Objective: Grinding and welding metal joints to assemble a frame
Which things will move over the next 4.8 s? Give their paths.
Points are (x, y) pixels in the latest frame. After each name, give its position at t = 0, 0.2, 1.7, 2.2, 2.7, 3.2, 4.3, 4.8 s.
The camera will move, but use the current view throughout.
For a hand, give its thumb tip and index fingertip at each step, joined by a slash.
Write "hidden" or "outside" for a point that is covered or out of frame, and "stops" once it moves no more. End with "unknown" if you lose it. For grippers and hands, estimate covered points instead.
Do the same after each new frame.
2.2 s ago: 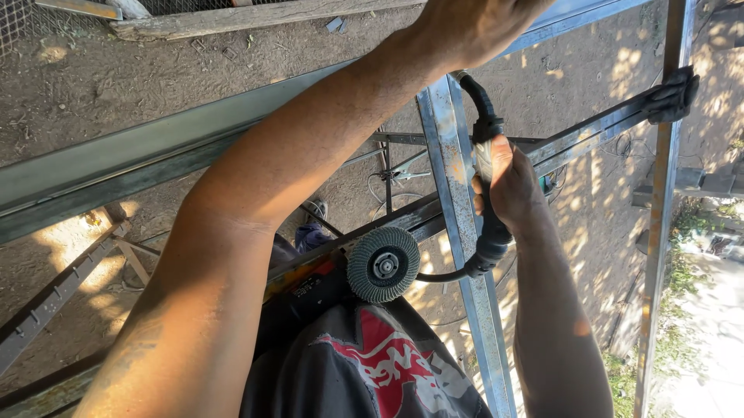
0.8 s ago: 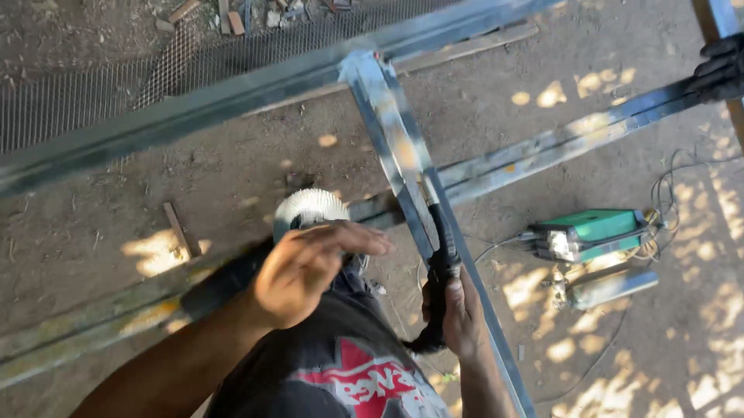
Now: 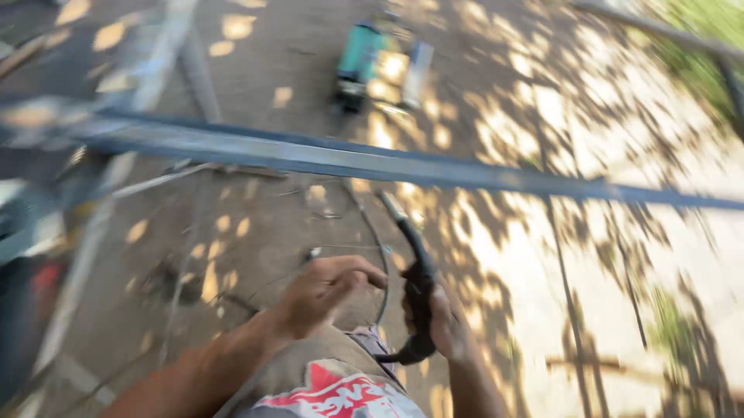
black MIG welding torch: (418, 279) (538, 335) outside outside outside outside outside outside
left hand: (367, 274)/(389, 286) (491, 319)/(495, 334) outside outside unknown
right hand: (440, 290)/(405, 280) (569, 350)/(512, 318) outside outside outside outside outside outside

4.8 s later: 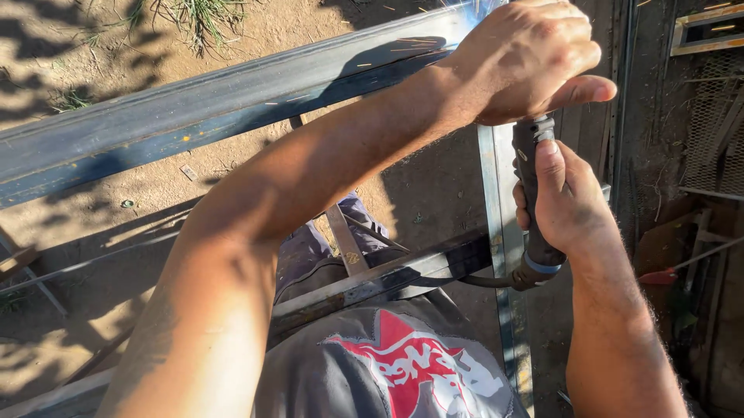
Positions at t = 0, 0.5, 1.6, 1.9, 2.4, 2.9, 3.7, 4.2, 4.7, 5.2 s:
black MIG welding torch: (535, 163) (501, 202) outside outside outside outside outside outside outside outside
left hand: (612, 96)/(558, 73) (561, 229)/(568, 150) outside outside outside outside outside outside outside outside
right hand: (545, 137)/(529, 180) (511, 159)/(495, 198) outside outside outside outside outside outside outside outside

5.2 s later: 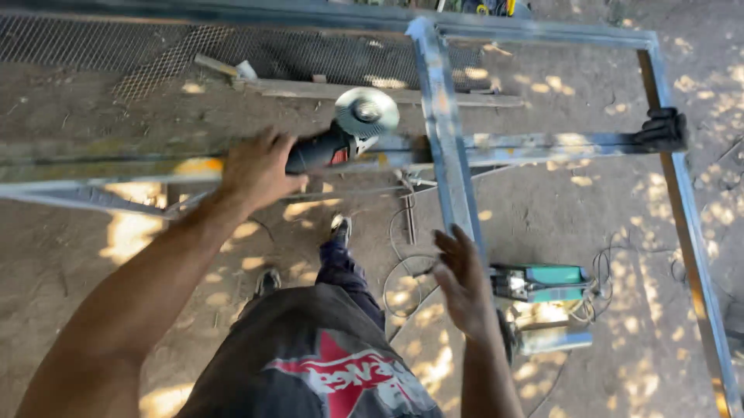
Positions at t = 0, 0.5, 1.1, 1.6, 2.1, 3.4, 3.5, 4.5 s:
angle grinder with blue flap disc: (331, 139) (480, 36) (513, 35) (473, 24) outside outside outside outside
left hand: (310, 184)/(295, 147) (460, 136)/(453, 145) (489, 128)/(493, 103) (449, 74)/(459, 65) (441, 67)/(454, 61) (436, 41)/(444, 38) (435, 40)/(443, 37) (439, 49)/(449, 51)

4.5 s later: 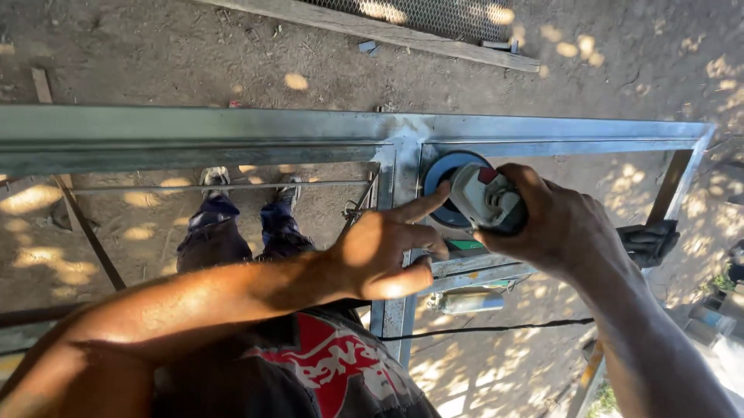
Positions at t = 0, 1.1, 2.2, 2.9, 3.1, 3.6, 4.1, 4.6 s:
angle grinder with blue flap disc: (485, 200) (484, 194) (459, 208) (435, 188) (420, 240) (425, 336) outside outside
left hand: (425, 271)/(442, 255) (426, 274)/(441, 256) (404, 280)/(413, 270) (388, 275)/(400, 264) (370, 316)/(382, 298) (353, 399)/(376, 396) outside outside
right hand: (479, 237)/(503, 175) (478, 236)/(501, 175) (457, 241)/(473, 169) (437, 229)/(450, 159) (424, 261)/(426, 193) (421, 353)/(446, 289) outside outside

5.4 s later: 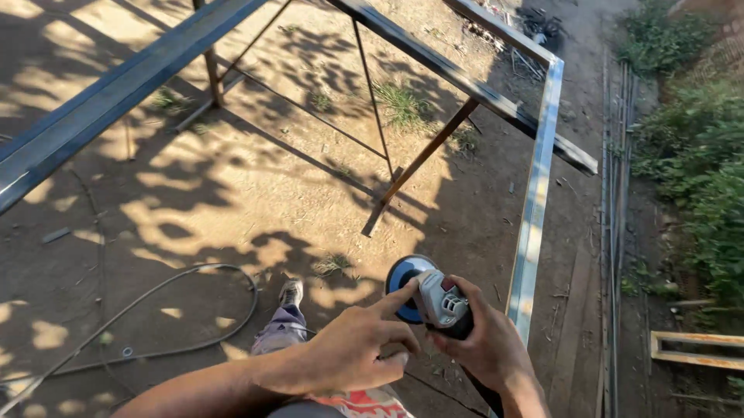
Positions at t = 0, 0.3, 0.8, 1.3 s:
angle grinder with blue flap disc: (442, 304) (486, 194) (571, 85) (583, 51)
left hand: (405, 360)/(415, 358) (444, 210)/(456, 215) (540, 94)/(545, 97) (565, 57)/(572, 57)
right hand: (432, 337)/(448, 282) (475, 225)/(494, 192) (564, 110)/(573, 91) (582, 65)/(584, 56)

